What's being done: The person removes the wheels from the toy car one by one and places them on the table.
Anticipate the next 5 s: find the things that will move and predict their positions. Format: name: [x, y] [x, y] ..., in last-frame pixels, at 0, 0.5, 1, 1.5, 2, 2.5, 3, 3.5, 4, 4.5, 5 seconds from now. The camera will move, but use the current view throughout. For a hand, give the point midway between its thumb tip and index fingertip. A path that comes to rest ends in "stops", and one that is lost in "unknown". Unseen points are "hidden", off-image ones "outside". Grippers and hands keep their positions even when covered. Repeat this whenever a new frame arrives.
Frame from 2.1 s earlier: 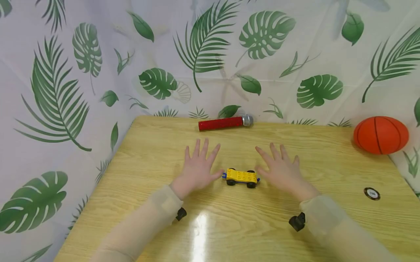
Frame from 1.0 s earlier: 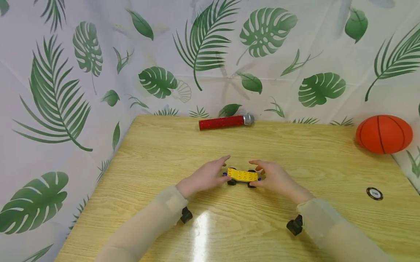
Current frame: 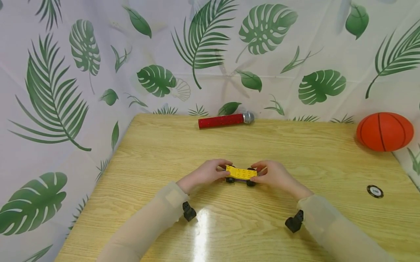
black toy wheel: [251, 183] [251, 180] [251, 178] [252, 177] [253, 175] [253, 172] [250, 166] [250, 164] [248, 163] [246, 162] [247, 158]
black toy wheel: [230, 180] [229, 178] [229, 179] [230, 178] [233, 182] [234, 184] [235, 182] [237, 181] [238, 182] [239, 183] [242, 181]
left hand: [236, 166] [236, 164] [237, 165] [239, 166] [240, 169] [243, 168] [242, 166] [243, 164] [244, 160] stops
right hand: [253, 169] [254, 166] [253, 165] [253, 162] [254, 158] [253, 153] stops

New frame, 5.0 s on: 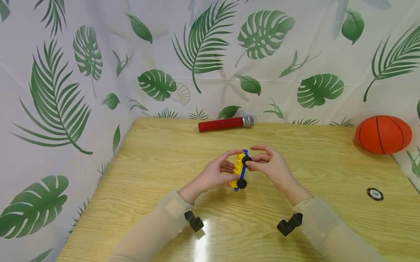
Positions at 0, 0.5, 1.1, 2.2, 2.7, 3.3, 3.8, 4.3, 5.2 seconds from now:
right hand: [251, 153] [250, 156] [250, 159] [248, 164] stops

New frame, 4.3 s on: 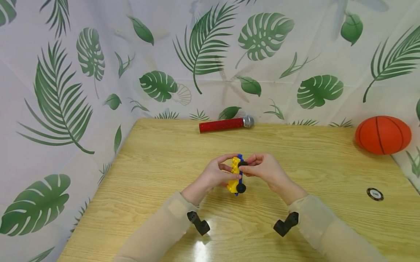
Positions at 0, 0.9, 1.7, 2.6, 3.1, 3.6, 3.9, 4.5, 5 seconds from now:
yellow and blue toy car: [236, 175] [237, 175] [233, 168] [229, 167] [229, 168] [229, 168] [229, 167] [228, 167] [227, 164]
black toy wheel: [243, 166] [244, 165] [249, 156] [252, 157] [251, 160] [251, 163] stops
black toy wheel: [241, 188] [243, 187] [241, 180] [237, 179] [236, 179] [237, 179] [237, 180] [237, 179] [236, 175]
left hand: [244, 162] [243, 160] [238, 155] [232, 154] [232, 155] [233, 155] [233, 155] [232, 155] [230, 151]
right hand: [246, 162] [247, 163] [251, 154] [255, 153] [254, 156] [255, 159] [255, 160] [255, 160] [256, 156]

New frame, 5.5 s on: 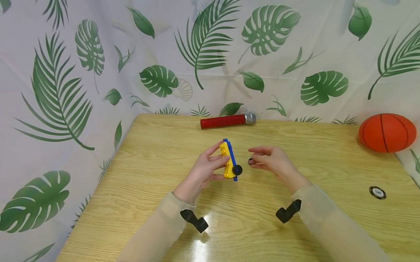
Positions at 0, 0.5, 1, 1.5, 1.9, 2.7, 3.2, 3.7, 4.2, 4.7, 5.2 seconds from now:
right hand: [254, 150] [249, 153] [245, 157] [243, 162] [243, 164] [243, 166] [244, 166] stops

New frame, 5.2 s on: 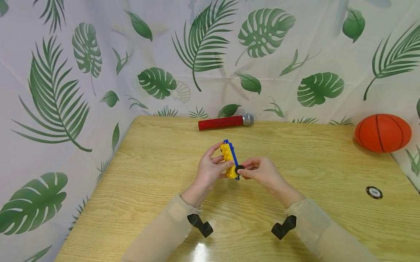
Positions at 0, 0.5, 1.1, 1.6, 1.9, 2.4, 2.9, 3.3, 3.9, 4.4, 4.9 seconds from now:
black toy wheel: [240, 170] [239, 170] [240, 169] [240, 170] [241, 170] [242, 167] [248, 164] [254, 160] [267, 157] [269, 158] [269, 161]
right hand: [243, 165] [242, 164] [243, 165] [243, 167] [243, 166] [245, 162] [249, 159] [255, 157] [267, 155] [270, 156] [270, 159]

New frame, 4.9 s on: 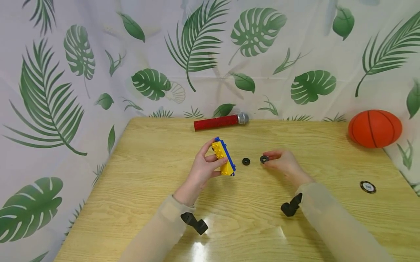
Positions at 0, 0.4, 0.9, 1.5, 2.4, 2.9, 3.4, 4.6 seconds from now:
right hand: [265, 157] [265, 157] [265, 158] [265, 158] [266, 151] [262, 147] [254, 144] [244, 143]

